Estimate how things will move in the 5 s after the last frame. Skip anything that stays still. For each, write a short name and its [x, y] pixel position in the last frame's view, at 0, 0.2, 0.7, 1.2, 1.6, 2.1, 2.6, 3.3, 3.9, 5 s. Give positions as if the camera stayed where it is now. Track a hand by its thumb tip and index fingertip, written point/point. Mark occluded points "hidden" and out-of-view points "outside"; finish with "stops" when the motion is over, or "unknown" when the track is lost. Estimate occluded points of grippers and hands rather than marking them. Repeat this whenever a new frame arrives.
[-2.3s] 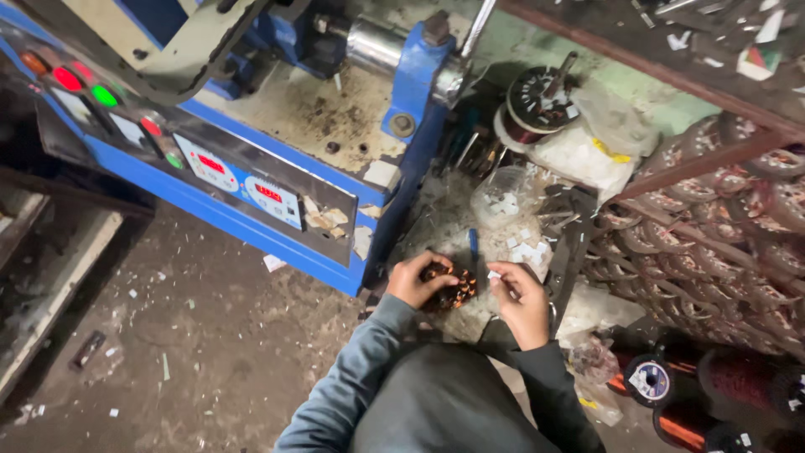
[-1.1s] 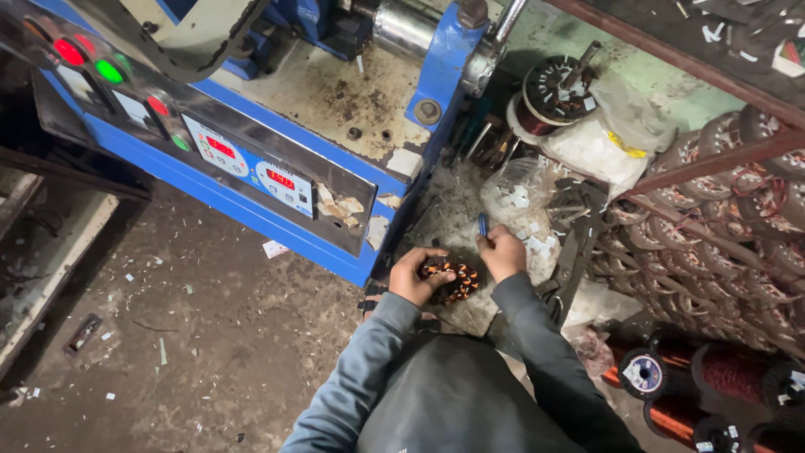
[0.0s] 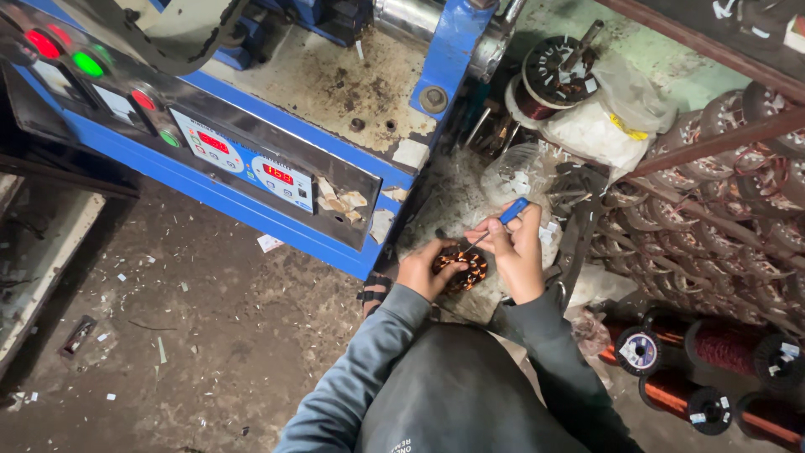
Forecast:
blue-handled screwdriver: [501, 223] [512, 245] [508, 236] [505, 258] [505, 262] [513, 248] [475, 222] [499, 253] [526, 227] [509, 233]
right hand: [493, 220]/[504, 213] [501, 242]/[509, 235] [498, 236]/[501, 231] [494, 256]/[501, 254] [492, 261]/[498, 259] [503, 246]/[506, 239] [469, 223]/[467, 216] [488, 252]/[484, 252] [516, 222]/[515, 211] [495, 230]/[508, 226]

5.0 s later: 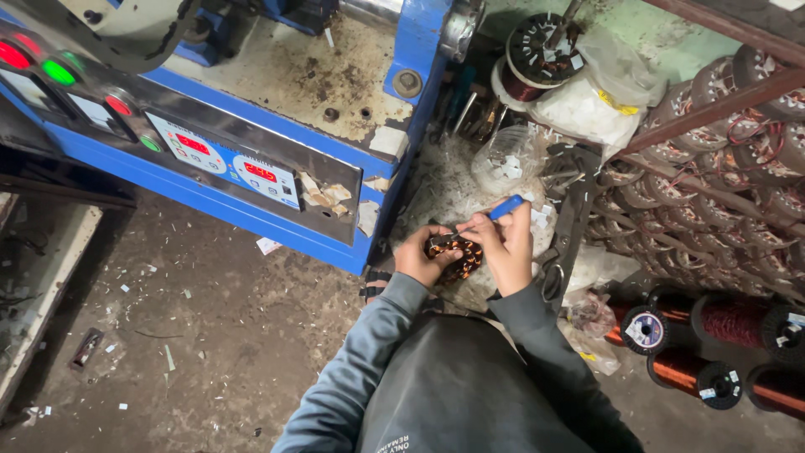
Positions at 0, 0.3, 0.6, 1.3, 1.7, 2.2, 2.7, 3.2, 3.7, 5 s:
blue-handled screwdriver: [492, 215] [469, 203] [461, 198] [460, 198] [465, 197] [470, 194] [477, 196] [479, 197] [478, 198] [526, 212]
right hand: [481, 215]/[493, 210] [453, 208]/[471, 201] [445, 202]/[463, 189] [446, 203]/[463, 193] [451, 204]/[466, 192] [454, 200]/[469, 187] [463, 199]/[479, 191] [466, 201]/[476, 176] [465, 202]/[475, 184] [514, 207]/[527, 205]

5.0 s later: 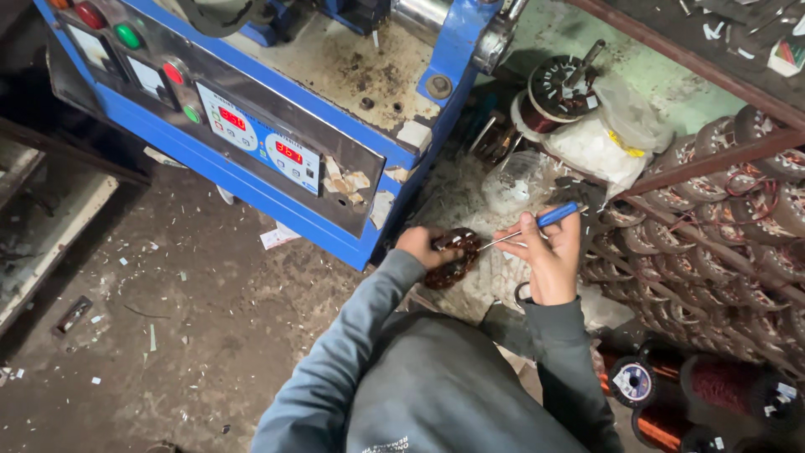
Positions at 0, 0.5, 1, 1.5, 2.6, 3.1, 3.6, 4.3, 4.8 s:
copper-wound fan stator: [450, 257] [465, 235] [457, 245] [455, 242] [456, 242] [456, 244] [462, 239] stops
blue-handled screwdriver: [538, 223] [541, 227] [535, 223] [485, 184] [497, 238] [493, 206] [487, 185] [498, 218] [472, 183]
left hand: [459, 257]/[447, 237] [457, 257]/[451, 235] [448, 245]/[447, 229] [447, 263]/[441, 223] [450, 238]/[437, 221] [456, 239]/[444, 221] [458, 237]/[447, 218] [457, 236]/[449, 214] [465, 230]/[451, 214]
right hand: [527, 216]/[540, 217] [528, 220]/[541, 222] [522, 217]/[541, 214] [467, 181]/[491, 172] [483, 229]/[500, 228] [478, 188]/[492, 198] [471, 176]/[478, 179] [482, 209]/[480, 212] [457, 189]/[463, 166]

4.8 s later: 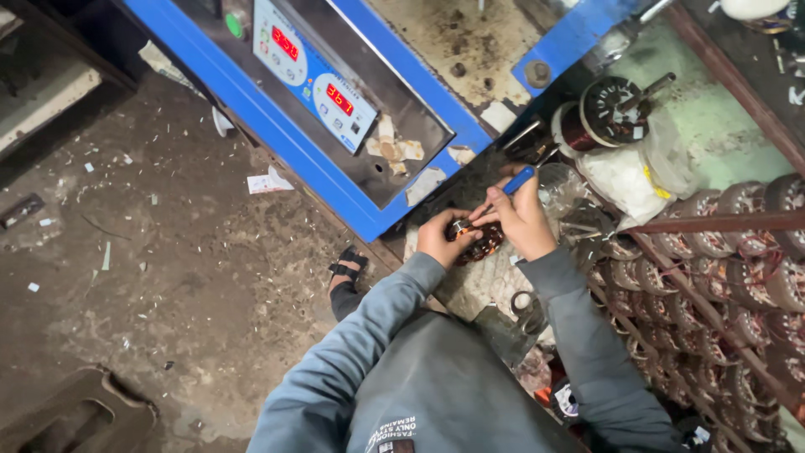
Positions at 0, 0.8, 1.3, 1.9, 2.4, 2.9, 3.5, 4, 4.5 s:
copper-wound fan stator: [475, 238] [473, 244] [467, 241] [461, 245] stops
blue-handled screwdriver: [506, 190] [527, 221] [512, 223] [505, 233] [564, 211] [560, 212] [546, 205] [536, 235] [537, 238]
right hand: [490, 192]/[500, 171] [514, 220]/[523, 211] [499, 222]/[493, 212] [489, 228]/[487, 216] [544, 205]/[535, 219] [556, 199]/[545, 205] [537, 198]/[529, 204] [524, 231]/[519, 232] [533, 238]/[529, 235]

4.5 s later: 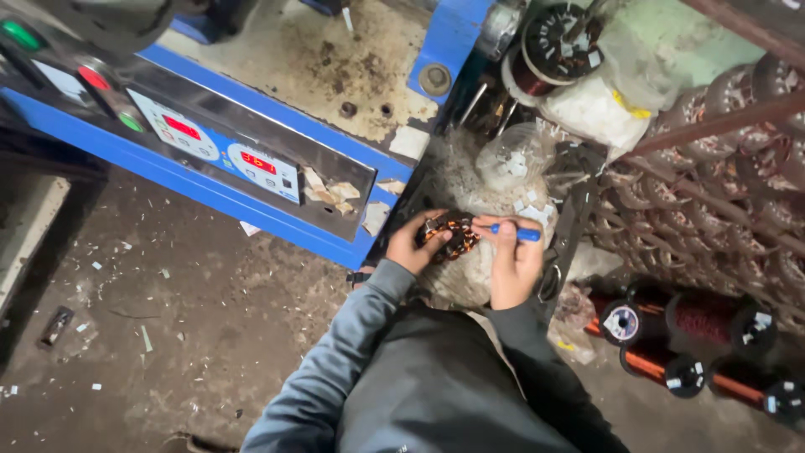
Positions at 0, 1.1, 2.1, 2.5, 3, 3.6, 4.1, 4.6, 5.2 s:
copper-wound fan stator: [449, 235] [442, 240] [442, 238] [447, 238] [447, 238] [446, 238] [444, 250] [449, 253] [455, 246]
blue-handled screwdriver: [508, 232] [551, 229] [503, 260] stops
small white insulation paper piece: hidden hidden [509, 238] [508, 228] [468, 225] [466, 220] [452, 220] stops
left hand: [449, 235]/[444, 211] [448, 234]/[440, 218] [435, 232]/[432, 212] [406, 271]/[419, 247] [403, 404]/[431, 391] [443, 247]/[428, 207] [446, 236]/[443, 220] [451, 236]/[446, 225] [450, 233]/[445, 217]
right hand: [508, 226]/[504, 221] [558, 221]/[542, 221] [513, 237]/[511, 232] [513, 229]/[517, 223] [474, 227]/[472, 220] [472, 218]/[474, 214] [464, 220]/[464, 217] [461, 217]/[457, 217] [466, 219]/[463, 220]

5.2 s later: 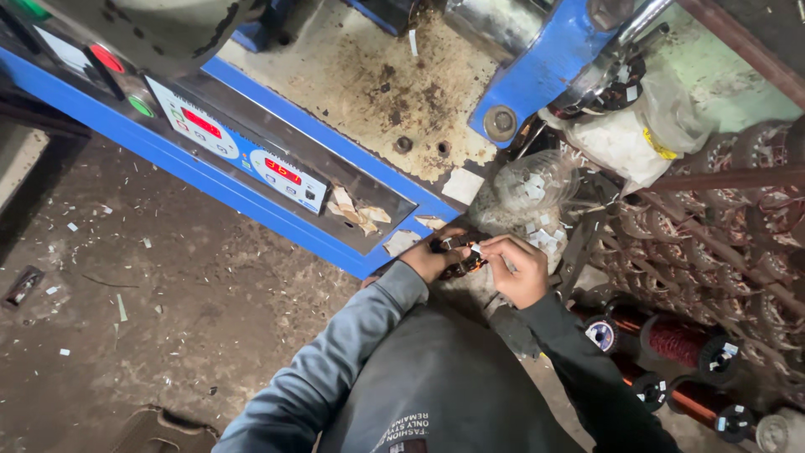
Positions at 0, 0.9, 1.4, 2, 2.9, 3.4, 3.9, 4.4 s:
copper-wound fan stator: [459, 255] [463, 251] [471, 247] [470, 241] [473, 242] [474, 238] [465, 241] [456, 242]
left hand: [465, 253]/[460, 233] [471, 251]/[469, 234] [477, 248]/[468, 227] [472, 248]/[477, 221] [479, 251]/[469, 229] [482, 248]/[471, 228] [470, 253]/[466, 227] [474, 252]/[467, 223]
right hand: [490, 248]/[488, 250] [478, 251]/[472, 246] [477, 248]/[477, 249] [493, 244]/[486, 236] [495, 243]/[494, 245] [499, 253]/[490, 252] [499, 263]/[485, 257] [480, 263]/[474, 251]

